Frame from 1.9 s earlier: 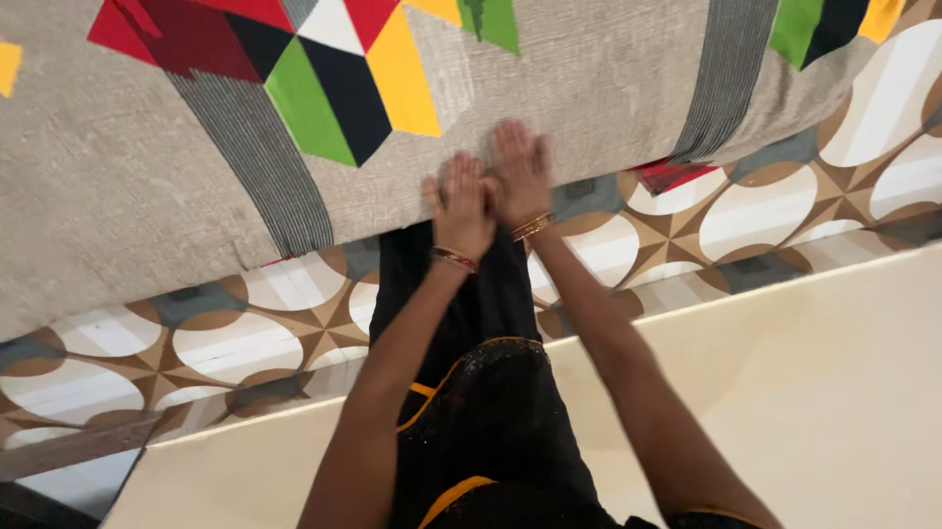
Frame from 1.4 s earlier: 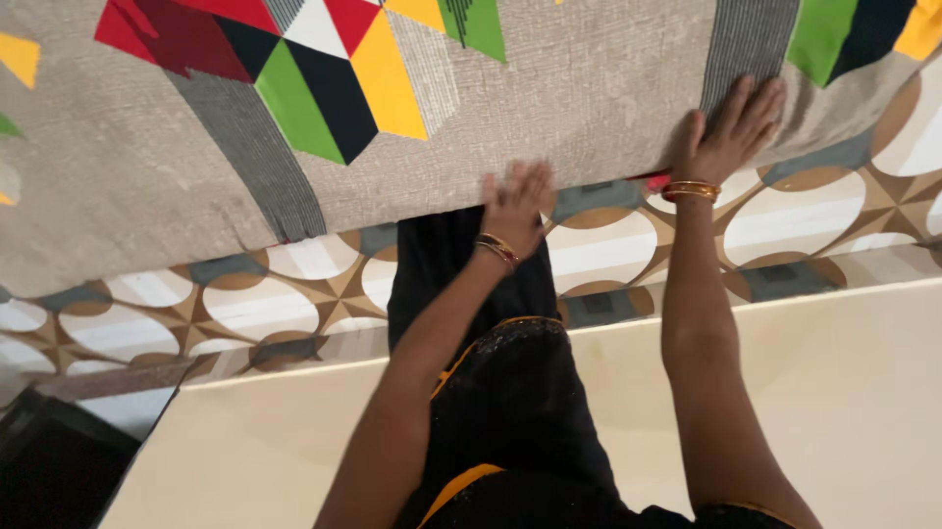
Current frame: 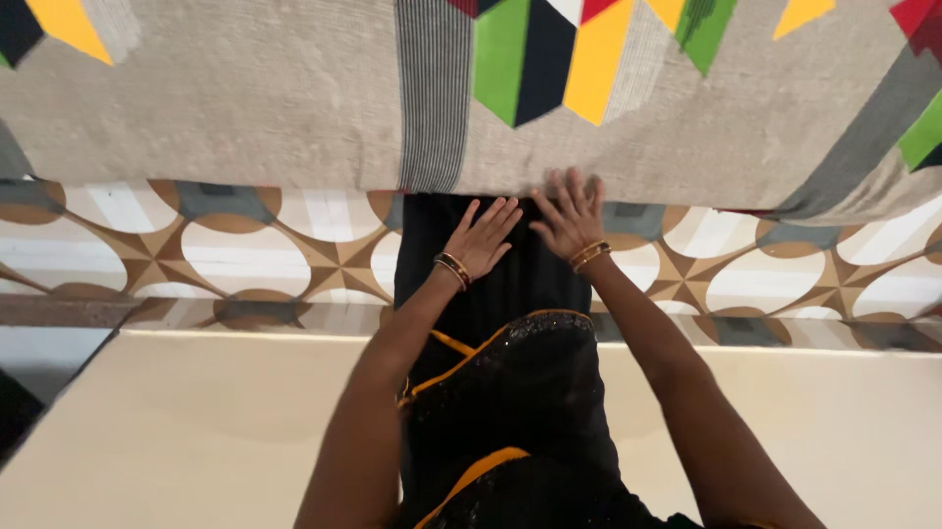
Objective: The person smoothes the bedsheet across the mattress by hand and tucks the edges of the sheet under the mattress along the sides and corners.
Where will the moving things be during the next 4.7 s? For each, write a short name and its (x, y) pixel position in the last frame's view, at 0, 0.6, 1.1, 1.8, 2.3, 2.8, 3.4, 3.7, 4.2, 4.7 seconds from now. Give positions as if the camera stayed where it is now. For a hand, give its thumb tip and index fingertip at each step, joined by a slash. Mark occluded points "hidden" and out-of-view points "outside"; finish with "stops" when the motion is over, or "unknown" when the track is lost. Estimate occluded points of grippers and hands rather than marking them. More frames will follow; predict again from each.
grey bedsheet with colorful geometric pattern: (486, 97) (379, 101) (359, 72) (318, 111) (287, 96) (173, 120) (43, 92) outside outside outside
left hand: (511, 245)/(519, 208) (416, 156)/(430, 111) (360, 138)/(353, 93) (394, 136)/(377, 86) (346, 215)/(339, 172) (142, 143)/(107, 93) (58, 156)/(18, 113) (71, 167)/(37, 134) outside outside
right hand: (532, 218)/(537, 176) (443, 153)/(446, 106) (338, 133)/(356, 75) (448, 132)/(497, 108) (380, 233)/(397, 203) (258, 153)/(278, 116) (233, 96)/(266, 74) (17, 98)/(6, 51) outside outside

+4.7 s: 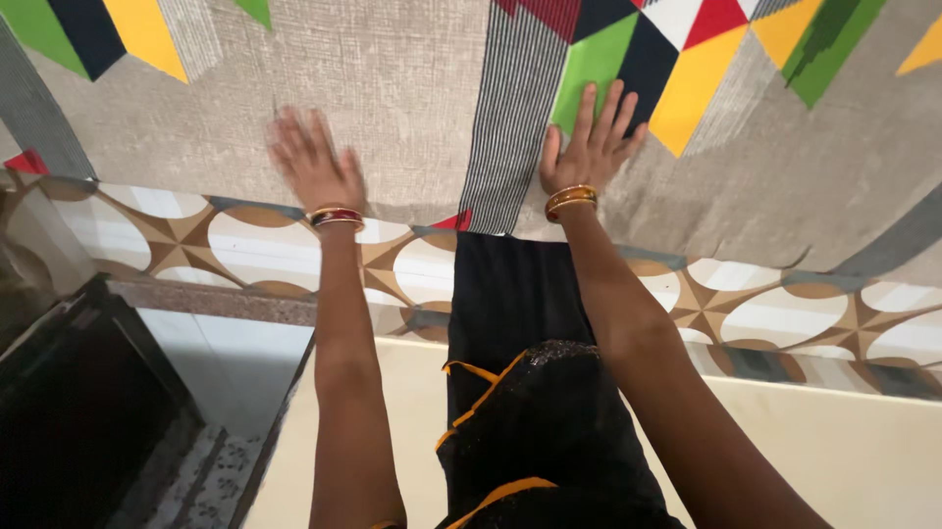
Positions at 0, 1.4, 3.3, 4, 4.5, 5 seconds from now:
grey bedsheet with colorful geometric pattern: (500, 115) (337, 109) hidden (21, 140) (3, 136) (52, 125)
left hand: (350, 144)/(312, 109) (294, 122)/(241, 81) unknown
right hand: (556, 125)/(594, 84) (381, 167)/(411, 134) unknown

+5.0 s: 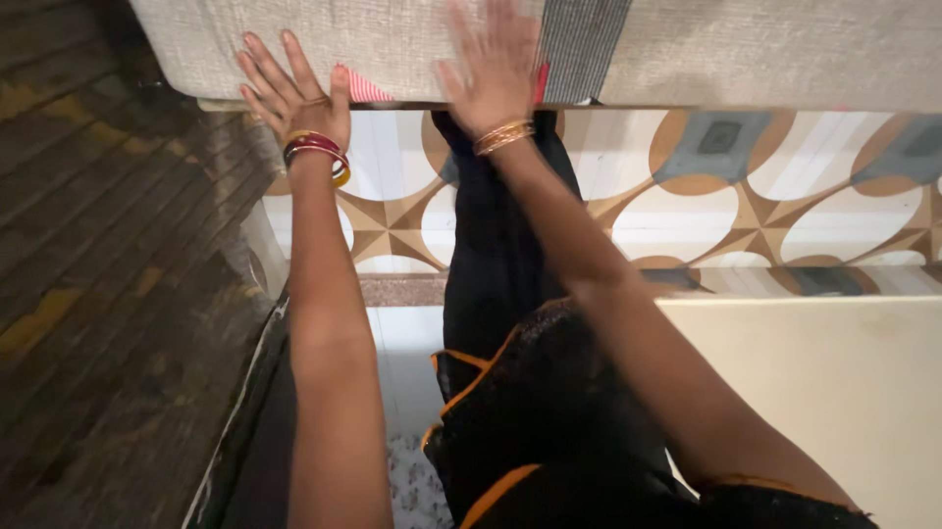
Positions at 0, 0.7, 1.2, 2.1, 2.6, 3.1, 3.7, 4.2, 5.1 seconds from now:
grey bedsheet with colorful geometric pattern: (552, 50) outside outside outside outside outside outside outside outside
left hand: (341, 66)/(281, 31) (351, 71)/(291, 38) outside outside outside outside outside outside (587, 2)/outside
right hand: (447, 74)/(459, 17) (679, 87)/(697, 43) (686, 86)/(714, 37) outside outside outside outside outside outside

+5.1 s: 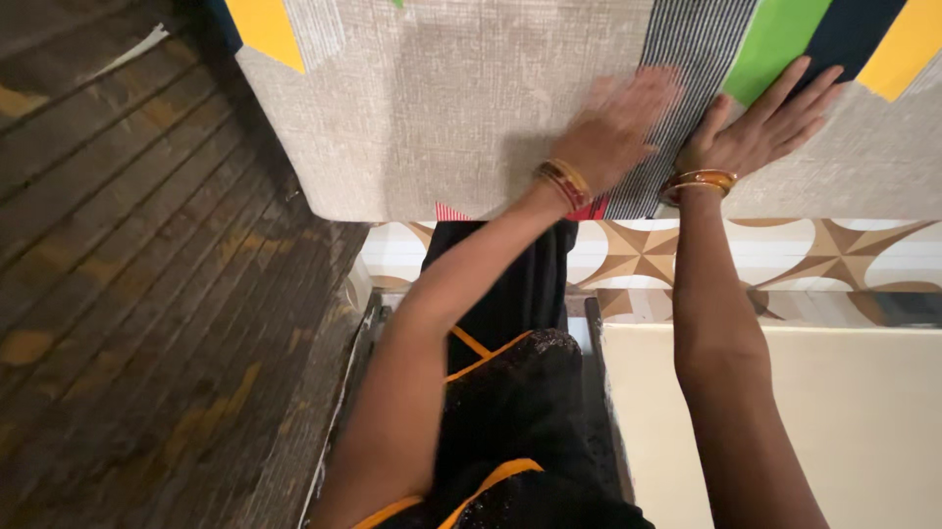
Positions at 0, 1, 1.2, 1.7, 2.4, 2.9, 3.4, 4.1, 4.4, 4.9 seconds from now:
grey bedsheet with colorful geometric pattern: (589, 96) (635, 87) (624, 98) (682, 132) (741, 148) (756, 138) (738, 143) (753, 136) (751, 122) (847, 98)
left hand: (642, 145)/(646, 83) (329, 73)/(272, 50) (538, 156)/(490, 116) (542, 160)/(501, 120) (545, 156)/(506, 123) (709, 179)/(689, 139) (747, 139)/(737, 99) (705, 150)/(686, 116) (706, 149)/(687, 116) (698, 152)/(687, 116)
right hand: (732, 97)/(806, 65) (726, 93)/(798, 63) (726, 92)/(800, 62) (571, 169)/(611, 105) outside outside outside outside (722, 189)/(766, 143) outside

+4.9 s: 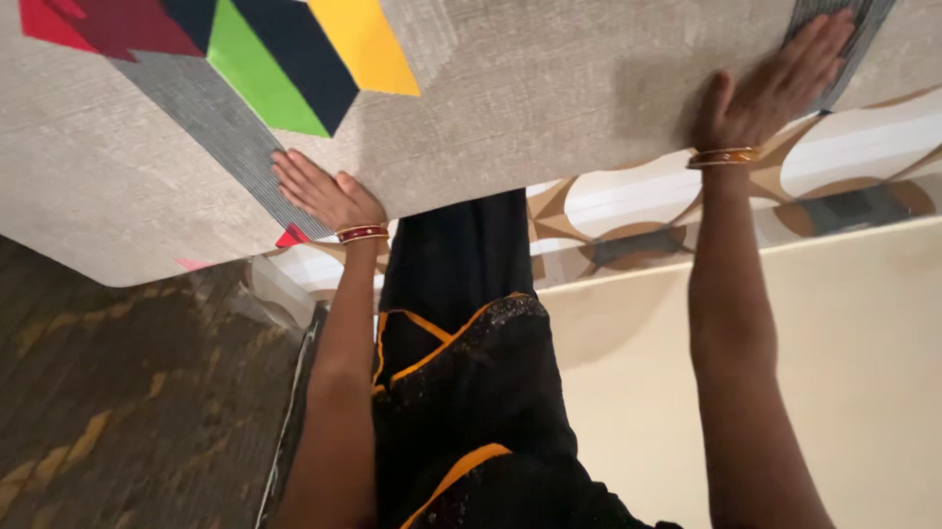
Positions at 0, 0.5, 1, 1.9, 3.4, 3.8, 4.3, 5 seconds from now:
grey bedsheet with colorful geometric pattern: (405, 106) (476, 49) (502, 34) (678, 29) (904, 35) outside outside outside
left hand: (339, 177)/(288, 157) (537, 88)/(499, 26) (662, 73)/(671, 1) (642, 72)/outside outside outside outside outside
right hand: (723, 84)/(818, 29) (716, 90)/(798, 40) (712, 90)/(789, 44) outside outside outside outside outside

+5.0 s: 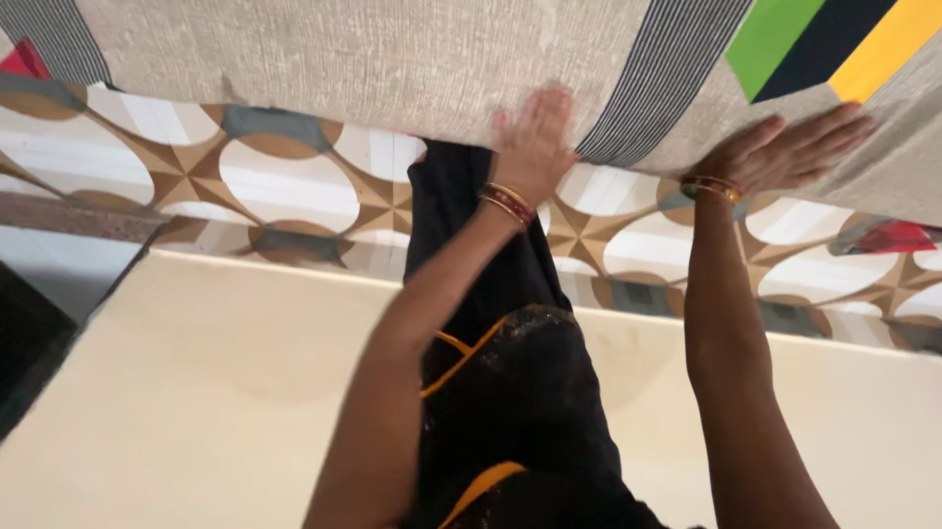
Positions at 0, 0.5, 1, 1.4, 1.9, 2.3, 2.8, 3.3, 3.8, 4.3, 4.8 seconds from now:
grey bedsheet with colorful geometric pattern: (559, 76) (606, 111) (603, 114) (605, 112) (591, 78) outside outside outside outside outside outside
left hand: (571, 154)/(563, 98) (562, 154)/(551, 109) (534, 156)/(531, 113) (535, 130)/(538, 96) (521, 156)/(531, 113) (517, 167)/(528, 111) (466, 23)/outside (475, 115)/(472, 61) (397, 71)/(404, 9) (352, 122)/(364, 94) outside
right hand: (779, 123)/(854, 112) (778, 117)/(857, 112) (772, 114)/(836, 102) (666, 151)/(743, 127) (536, 157)/(558, 115) (532, 178)/(556, 112) (561, 20)/outside (503, 94)/(512, 28) (482, 73)/(498, 17) (368, 106)/(358, 55) outside

